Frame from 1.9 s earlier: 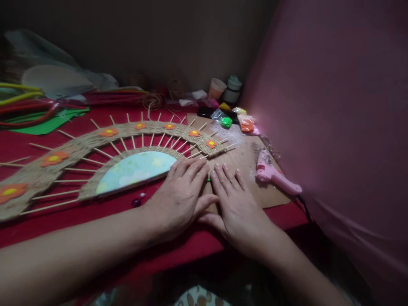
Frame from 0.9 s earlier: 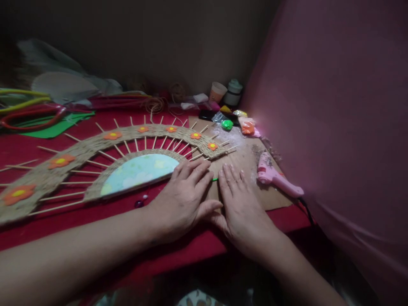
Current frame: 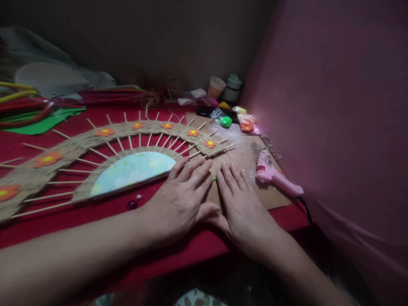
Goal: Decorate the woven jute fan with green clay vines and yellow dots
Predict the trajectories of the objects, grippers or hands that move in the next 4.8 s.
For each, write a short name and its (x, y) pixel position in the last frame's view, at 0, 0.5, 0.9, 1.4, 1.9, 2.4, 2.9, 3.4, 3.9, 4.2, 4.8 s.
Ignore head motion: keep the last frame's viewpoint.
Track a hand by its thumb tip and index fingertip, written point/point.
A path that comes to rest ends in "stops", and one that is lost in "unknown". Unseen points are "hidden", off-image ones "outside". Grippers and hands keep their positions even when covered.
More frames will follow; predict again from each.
thin green clay strand: (215, 178) (216, 180) (217, 182) (218, 183) (219, 187) (221, 189) (224, 192) (220, 197) (219, 193) (223, 186) (220, 188)
left hand: (219, 205)/(215, 178) (209, 186)/(209, 169) (208, 182)/(208, 168) (223, 212)/(219, 179) (224, 216)/(218, 182) (226, 233)/(225, 188) (223, 219)/(215, 182) (222, 218)/(217, 182) (220, 212)/(217, 182) (220, 212)/(217, 181) (220, 217)/(221, 185)
right hand: (202, 216)/(218, 175) (192, 237)/(208, 181) (195, 220)/(210, 173) (209, 216)/(220, 176) (211, 217)/(221, 175) (220, 221)/(227, 181) (223, 221)/(232, 179) (216, 235)/(223, 188) (212, 229)/(220, 183) (217, 220)/(226, 172) (211, 232)/(222, 181)

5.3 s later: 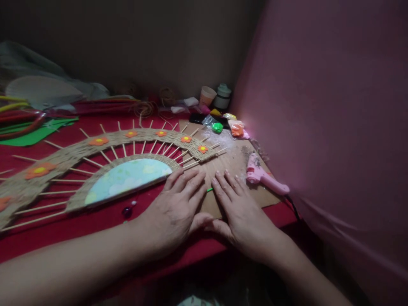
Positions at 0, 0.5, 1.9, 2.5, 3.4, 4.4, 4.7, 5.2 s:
thin green clay strand: (210, 190) (214, 198) hidden (215, 184) (212, 180) (211, 185) (203, 191) (206, 187)
left hand: (213, 214)/(210, 187) (216, 227)/(217, 198) (210, 202)/(205, 179) (209, 203)/(205, 181) (208, 203)/(204, 180) (200, 196)/(200, 181) (199, 194)/(199, 178) (198, 192)/(200, 177)
right hand: (206, 224)/(214, 182) (209, 237)/(214, 192) (193, 229)/(205, 181) (212, 218)/(222, 173) (219, 208)/(229, 170) (217, 210)/(219, 176) (204, 221)/(206, 176) (200, 242)/(204, 185)

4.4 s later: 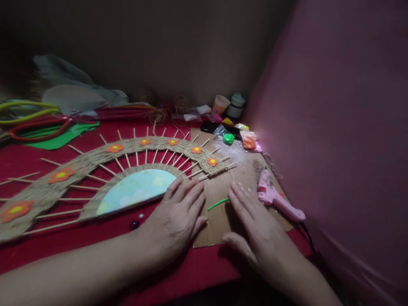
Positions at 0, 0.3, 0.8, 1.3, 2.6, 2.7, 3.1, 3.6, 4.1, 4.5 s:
thin green clay strand: (219, 203) (210, 209) (214, 205) (217, 202) (229, 226) (231, 225) (226, 219) (230, 198) (215, 196) (210, 194)
left hand: (207, 215)/(208, 197) (206, 212)/(206, 193) (205, 211)/(207, 194) (201, 213)/(209, 194) (225, 231)/(218, 229) (224, 227)/(219, 230) (220, 214)/(218, 221) (214, 193)/(216, 188) (218, 199)/(216, 199) (211, 191)/(206, 194)
right hand: (224, 233)/(227, 194) (209, 244)/(214, 193) (203, 267)/(211, 201) (215, 241)/(220, 190) (229, 258)/(234, 204) (235, 252)/(237, 203) (238, 225)/(224, 208) (231, 204)/(228, 205) (214, 206)/(215, 208) (210, 208)/(209, 200)

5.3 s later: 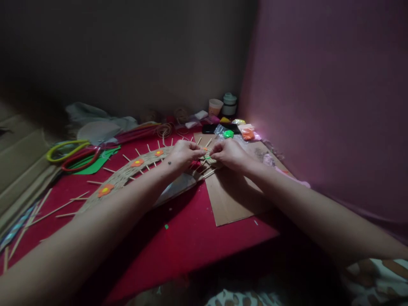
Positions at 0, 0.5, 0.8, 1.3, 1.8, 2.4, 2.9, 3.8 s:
left hand: (207, 152)/(207, 154) (205, 152)/(201, 156) (205, 155)/(200, 158) (200, 155)/(198, 158) (204, 151)/(198, 153) stops

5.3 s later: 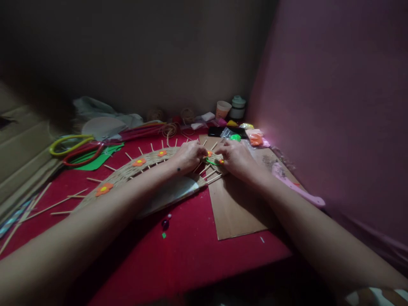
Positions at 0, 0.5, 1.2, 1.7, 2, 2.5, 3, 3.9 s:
left hand: (201, 156)/(207, 156) (215, 161)/(216, 163) (217, 162)/(217, 165) (216, 163)/(217, 165) (215, 161)/(217, 163) (206, 156)/(209, 158) (201, 158)/(203, 159) (202, 159)/(206, 159)
right hand: (224, 158)/(214, 156) (232, 161)/(225, 165) (227, 159)/(222, 161) (226, 159)/(223, 161) (225, 159)/(222, 160) (225, 160)/(222, 161) (229, 159)/(222, 160) (212, 161)/(207, 160)

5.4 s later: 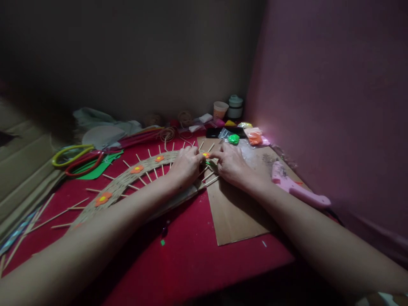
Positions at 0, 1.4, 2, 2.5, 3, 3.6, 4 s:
left hand: (202, 161)/(204, 163) (202, 172)/(205, 168) (206, 174)/(201, 172) (205, 181)/(201, 174) (195, 169)/(200, 162) (200, 174)/(204, 162) (199, 173)/(206, 159)
right hand: (216, 158)/(207, 158) (222, 168)/(208, 167) (235, 162)/(231, 151) (229, 173)/(227, 168) (214, 163)/(210, 154) (214, 164)/(213, 154) (217, 165)/(214, 154)

